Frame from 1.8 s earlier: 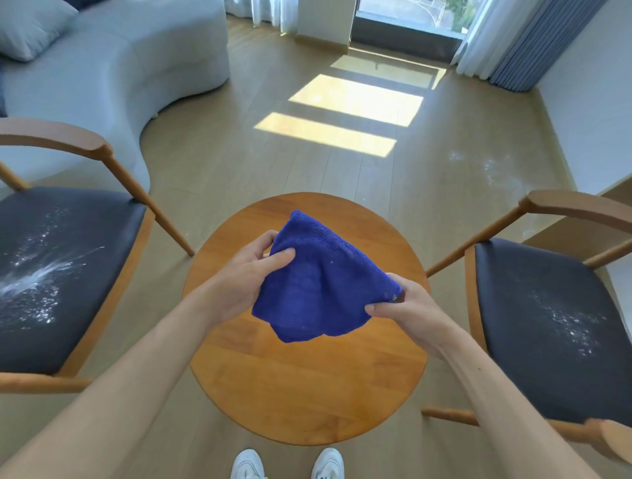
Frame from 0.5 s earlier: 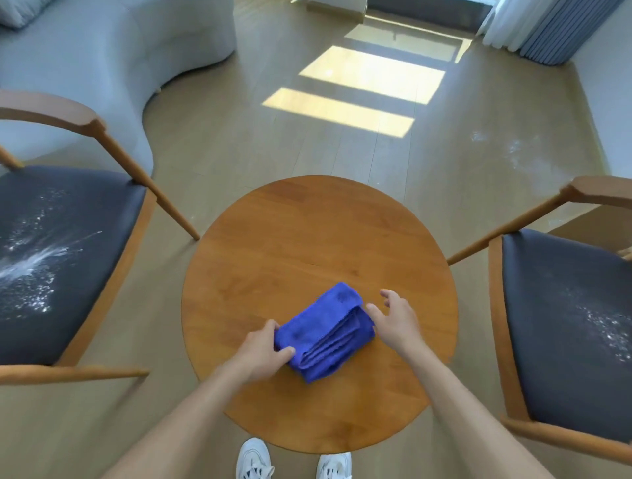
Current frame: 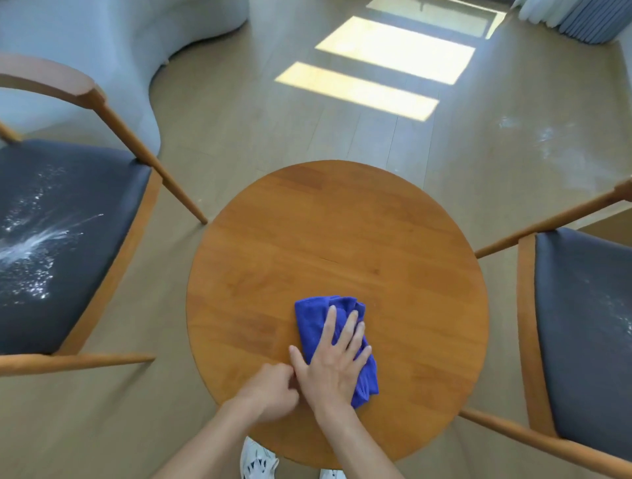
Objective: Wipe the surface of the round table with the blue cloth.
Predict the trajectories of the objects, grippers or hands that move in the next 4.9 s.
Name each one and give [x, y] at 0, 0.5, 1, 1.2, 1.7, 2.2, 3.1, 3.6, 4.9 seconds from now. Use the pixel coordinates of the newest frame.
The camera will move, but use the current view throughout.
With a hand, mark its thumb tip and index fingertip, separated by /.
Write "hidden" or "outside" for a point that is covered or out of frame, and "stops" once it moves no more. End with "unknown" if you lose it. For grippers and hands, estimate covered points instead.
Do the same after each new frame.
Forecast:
blue cloth: [336, 346] [379, 277] [411, 328] [462, 301] [472, 280] [468, 294] [370, 193] [355, 183] [341, 297]
left hand: [291, 394]/[294, 394] [255, 322]/[243, 288] [331, 306]/[318, 264] [348, 299]/[330, 261] [357, 294]/[334, 262] [343, 298]/[324, 268] [332, 289]/[314, 263] [330, 295]/[313, 265] [219, 334]/[229, 311]
right hand: [287, 358]/[331, 319] [348, 272]/[375, 249] [391, 341]/[402, 309] [439, 293]/[465, 277] [446, 269]/[475, 254] [443, 282]/[480, 268] [345, 191]/[368, 170] [335, 184]/[350, 163] [325, 314]/[335, 286]

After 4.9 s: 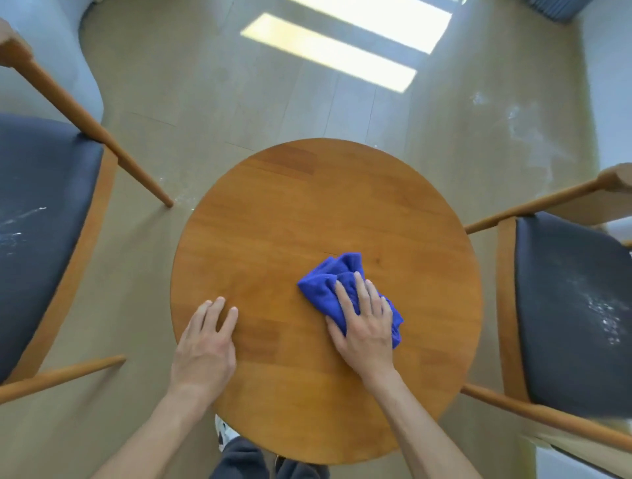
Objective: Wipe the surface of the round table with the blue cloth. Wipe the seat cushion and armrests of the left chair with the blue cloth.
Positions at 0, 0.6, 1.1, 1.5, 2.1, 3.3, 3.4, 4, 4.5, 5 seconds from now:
blue cloth: [349, 298] [292, 338] [440, 374] [271, 379] [317, 374] [341, 354] [342, 353] [337, 361] outside hidden
left hand: [217, 349]/[226, 321] [200, 344]/[228, 308] [200, 346]/[224, 311] [183, 335]/[217, 297] [184, 328]/[214, 298] [296, 350]/[280, 321] [312, 350]/[286, 319] [307, 350]/[297, 336] unknown
right hand: [333, 317]/[341, 286] [263, 362]/[281, 319] [405, 371]/[435, 361] [229, 403]/[259, 362] [295, 397]/[298, 364] [351, 381]/[364, 326] [347, 376]/[370, 319] [341, 382]/[351, 336] outside unknown

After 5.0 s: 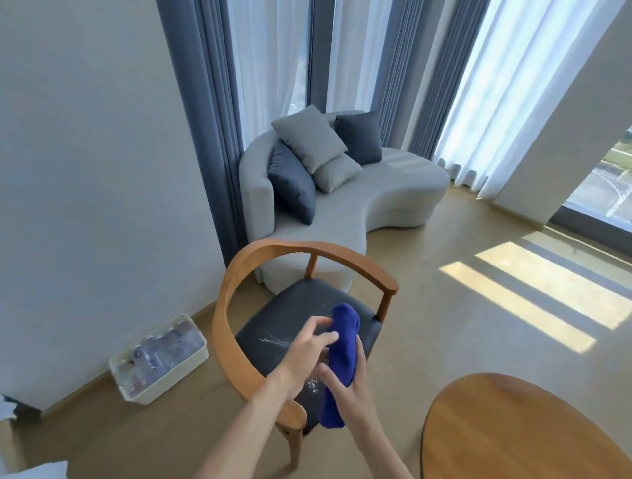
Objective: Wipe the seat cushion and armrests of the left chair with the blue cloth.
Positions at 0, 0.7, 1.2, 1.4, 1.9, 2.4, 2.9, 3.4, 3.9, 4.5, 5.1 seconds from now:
blue cloth: [342, 360] [350, 300] [332, 304] [333, 298] [335, 292] [335, 297] [334, 298] [297, 332] [331, 320] [352, 317] [299, 378]
left hand: [337, 333]/[341, 323] [297, 288]/[291, 284] [291, 289]/[288, 282] [295, 293]/[295, 285] [306, 297]/[311, 285] stops
right hand: [316, 365]/[347, 331] [341, 300]/[356, 286] [327, 307]/[338, 292] [331, 304]/[338, 290] [325, 295]/[333, 283] [322, 296]/[334, 289] [323, 297]/[333, 292] [286, 333]/[296, 329] [326, 319]/[329, 314] [343, 319]/[353, 315] [293, 384]/[296, 373]

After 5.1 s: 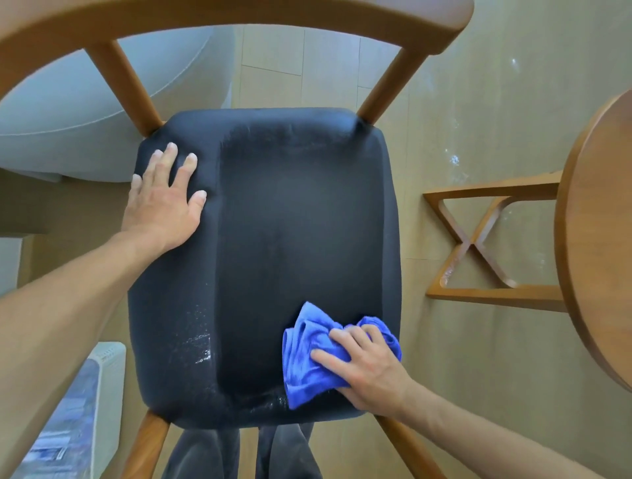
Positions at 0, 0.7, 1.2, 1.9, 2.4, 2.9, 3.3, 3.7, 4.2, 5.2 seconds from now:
blue cloth: [331, 354] [369, 143] [357, 360] [240, 115] [188, 264] [263, 415] [368, 361] [403, 259] [345, 268] hidden
left hand: [199, 190]/[187, 154] [199, 190]/[189, 155] [198, 189]/[186, 154] [135, 202]/[157, 161] [127, 193]/[147, 159] [160, 216]/[157, 175] [166, 232]/[160, 187] [180, 242]/[170, 199] [301, 252]/[310, 241] unknown
right hand: [331, 374]/[319, 350] [367, 164]/[376, 133] [358, 391]/[347, 359] [227, 125]/[236, 95] [198, 297]/[181, 266] [284, 431]/[262, 440] [399, 363]/[365, 371] [393, 268]/[409, 244] [366, 266]/[346, 234] [360, 241]/[379, 30]

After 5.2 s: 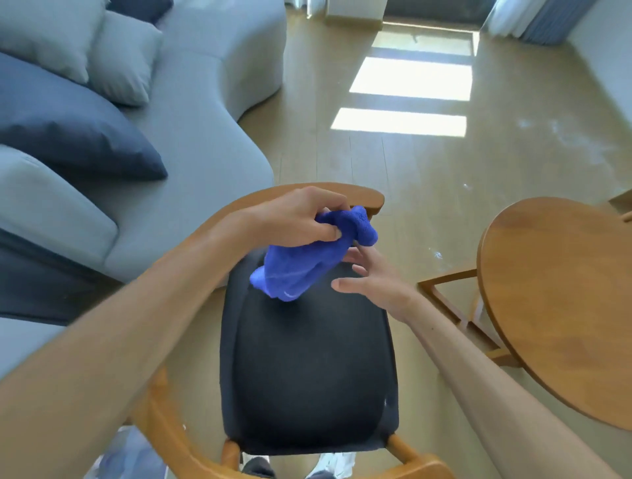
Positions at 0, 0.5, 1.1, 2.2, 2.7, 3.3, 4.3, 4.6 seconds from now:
blue cloth: [308, 255] [314, 248] [305, 174] [381, 280] [364, 290] [332, 222] [337, 214] [354, 215]
left hand: [334, 230]/[344, 231] [330, 181]/[340, 183] [338, 77]/[369, 82] [351, 309]/[349, 314] [302, 219]/[321, 227] [278, 152]/[261, 136] [277, 115]/[276, 108] [284, 187]/[289, 130]
right hand: [331, 285]/[331, 240] [334, 266]/[326, 234] [390, 231]/[383, 231] [376, 249]/[362, 215] [398, 211]/[393, 172] [410, 196]/[430, 149] [408, 217]/[405, 159] [433, 172]/[430, 158]

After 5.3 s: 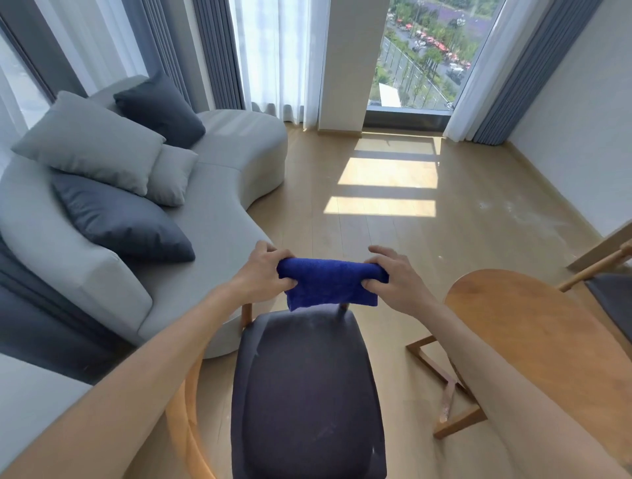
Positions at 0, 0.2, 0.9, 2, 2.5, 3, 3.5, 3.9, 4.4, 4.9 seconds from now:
blue cloth: [331, 281] [332, 297] [324, 380] [329, 333] [311, 415] [331, 391] [326, 394] [361, 390] [388, 462] outside
left hand: [292, 279]/[298, 263] [295, 277]/[298, 270] [285, 369]/[278, 361] [271, 380]/[267, 357] [271, 380]/[267, 358] [270, 381]/[266, 358] [274, 381]/[268, 357] [301, 385]/[294, 358] stops
right hand: [366, 281]/[360, 270] [369, 276]/[367, 270] [351, 377]/[359, 360] [322, 334]/[318, 317] [314, 419]/[295, 417] [341, 396]/[316, 395] [330, 402]/[311, 390] [372, 395]/[348, 388] [399, 473]/[377, 467] outside

